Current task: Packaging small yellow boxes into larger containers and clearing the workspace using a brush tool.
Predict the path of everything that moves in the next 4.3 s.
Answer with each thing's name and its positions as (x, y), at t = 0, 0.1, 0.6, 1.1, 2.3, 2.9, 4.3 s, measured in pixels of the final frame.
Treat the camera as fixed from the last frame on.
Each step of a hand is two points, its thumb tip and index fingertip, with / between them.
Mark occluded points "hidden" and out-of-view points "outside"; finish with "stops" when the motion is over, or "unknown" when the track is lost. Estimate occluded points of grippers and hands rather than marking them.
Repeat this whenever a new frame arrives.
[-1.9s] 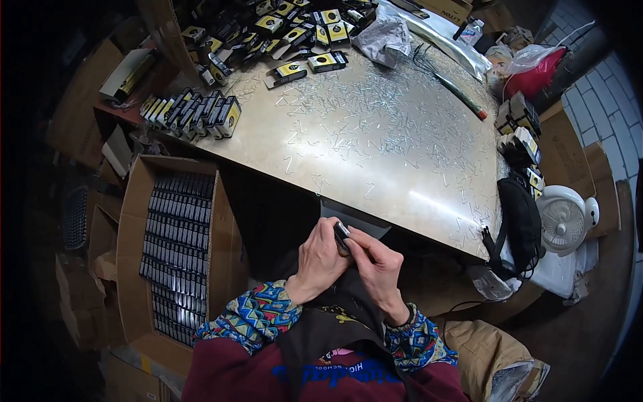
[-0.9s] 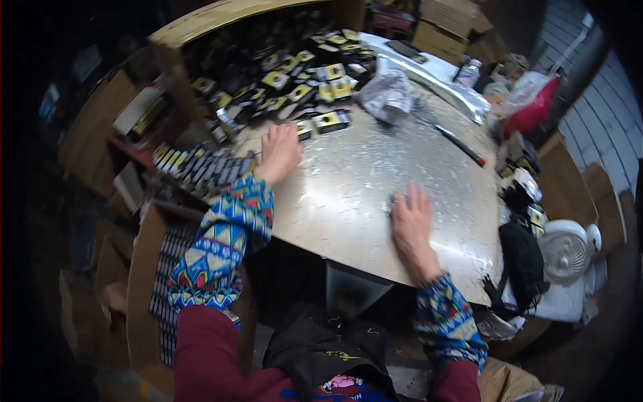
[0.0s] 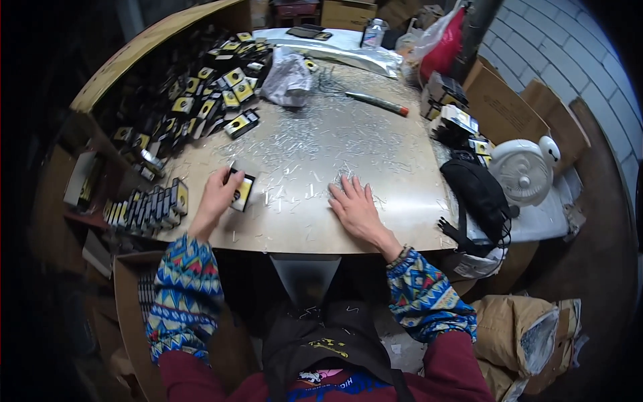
small yellow and black box: (240, 190) (242, 234) (308, 320) (311, 317) (297, 298) (295, 288) (297, 284)
bunch of metal paper clips: (345, 183) (339, 194) (306, 236) (303, 295) (298, 297) (295, 282) hidden
left hand: (239, 176)/(239, 179) (228, 214)/(240, 213) (305, 313)/(305, 308) (324, 322)/(304, 304) (312, 308)/(280, 273) (315, 295)/(280, 265) (304, 287)/(286, 272)
right hand: (333, 200)/(336, 181) (335, 196)/(338, 172) (298, 236)/(310, 211) (328, 277)/(314, 274) (310, 282)/(305, 275) (304, 297)/(301, 276) (303, 285)/(300, 275)

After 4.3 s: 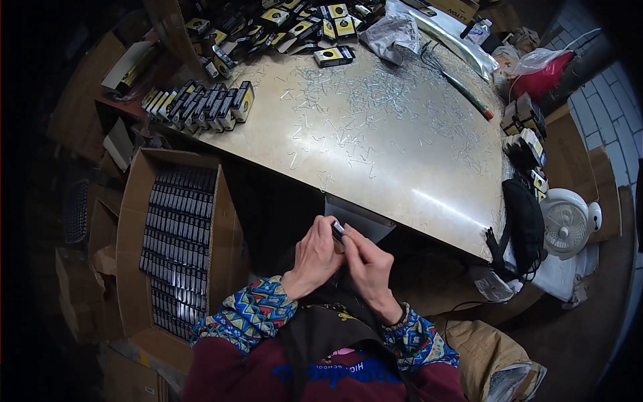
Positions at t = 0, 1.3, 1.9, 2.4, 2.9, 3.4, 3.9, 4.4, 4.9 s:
small yellow and black box: (339, 236) hidden (252, 101) stops
small yellow and black box: (334, 56) (333, 59) (340, 123) (299, 255) (327, 275) (331, 269) (322, 268) (326, 245) (335, 230)
bunch of metal paper clips: hidden (421, 137) (410, 174) (378, 167) (343, 235) (339, 262) (322, 269) (327, 241) (336, 239)
left hand: (343, 243)/(333, 220) (328, 74)/(320, 57) (328, 100)/(333, 107) (292, 248)/(296, 240) (328, 263)/(332, 256) (342, 278)/(332, 254) (325, 281)/(318, 255) (340, 263)/(319, 219) (342, 252)/(322, 207)
right hand: (346, 240)/(348, 229) (409, 142)/(416, 130) (407, 182)/(410, 165) (364, 163)/(372, 140) (336, 187)/(343, 165) (351, 221)/(339, 206) (339, 267)/(333, 253) (347, 252)/(346, 241) (361, 231)/(367, 214)

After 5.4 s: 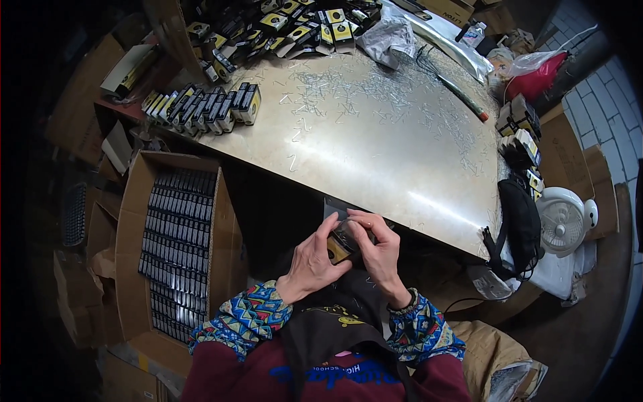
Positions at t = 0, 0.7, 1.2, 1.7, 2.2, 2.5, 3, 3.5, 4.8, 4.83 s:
small yellow and black box: (342, 243) (341, 241) (343, 239) (338, 232) (333, 230) (335, 231) (335, 236) (331, 231) (257, 109) (257, 109)
bunch of metal paper clips: (345, 237) (344, 235) (346, 235) (339, 228) (335, 225) hidden hidden hidden hidden hidden
bunch of metal paper clips: hidden hidden hidden hidden hidden hidden hidden hidden (354, 122) (340, 115)
left hand: (348, 260)/(334, 215) (351, 260)/(332, 216) (346, 257)/(337, 225) (340, 246)/(331, 217) (341, 247)/(321, 203) (346, 246)/(325, 203) (344, 246)/(327, 214) (335, 241)/(323, 211) (232, 62)/(242, 50) (227, 63)/(232, 56)
right hand: (351, 228)/(352, 217) (347, 242)/(349, 219) (368, 232)/(363, 228) (390, 195)/(398, 174) (363, 220)/(358, 205) (345, 236)/(344, 223) (340, 243)/(340, 227) (340, 230)/(341, 219) (350, 137)/(348, 123) (338, 129)/(337, 115)

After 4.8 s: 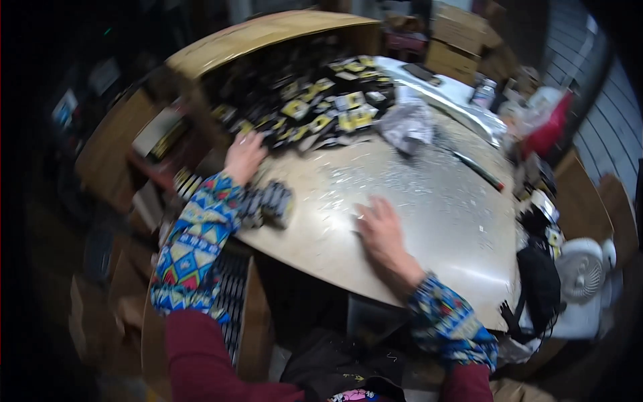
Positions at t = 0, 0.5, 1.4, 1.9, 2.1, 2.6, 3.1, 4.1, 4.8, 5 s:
small yellow and black box: (247, 135) (384, 266) (397, 297) (331, 344) (348, 355) (354, 351) (334, 343) (355, 335) (360, 329) (357, 329)
bunch of metal paper clips: (366, 209) (427, 220) (448, 232) (398, 252) (384, 285) (361, 343) (336, 341) (357, 330) (360, 326) (361, 324)
left hand: (258, 152)/(263, 145) (340, 233)/(345, 222) (377, 307)/(401, 282) (335, 336)/(336, 328) (354, 346)/(355, 339) (364, 361)/(349, 334) (343, 355)/(326, 323) (362, 340)/(353, 316) (362, 339)/(357, 311) (363, 339)/(351, 308)
right hand: (365, 223)/(363, 209) (410, 233)/(414, 218) (440, 234)/(444, 220) (386, 248)/(388, 233) (371, 282)/(379, 264) (379, 332)/(371, 322) (355, 352)/(353, 343) (359, 338)/(361, 326) (376, 318)/(371, 314) (376, 316)/(371, 313)

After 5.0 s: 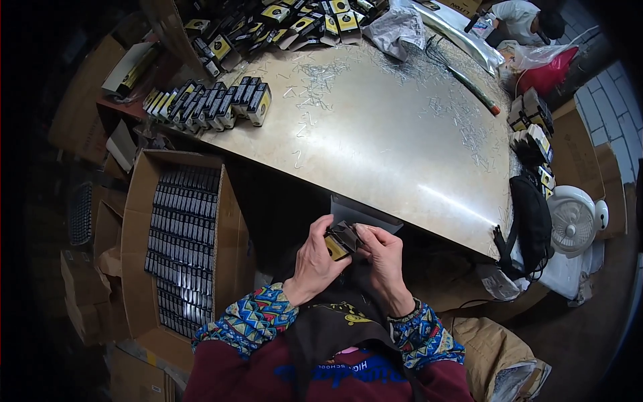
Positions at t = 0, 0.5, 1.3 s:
right hand: (360, 227)/(355, 224) (349, 233)/(350, 224) (347, 236)/(348, 227)

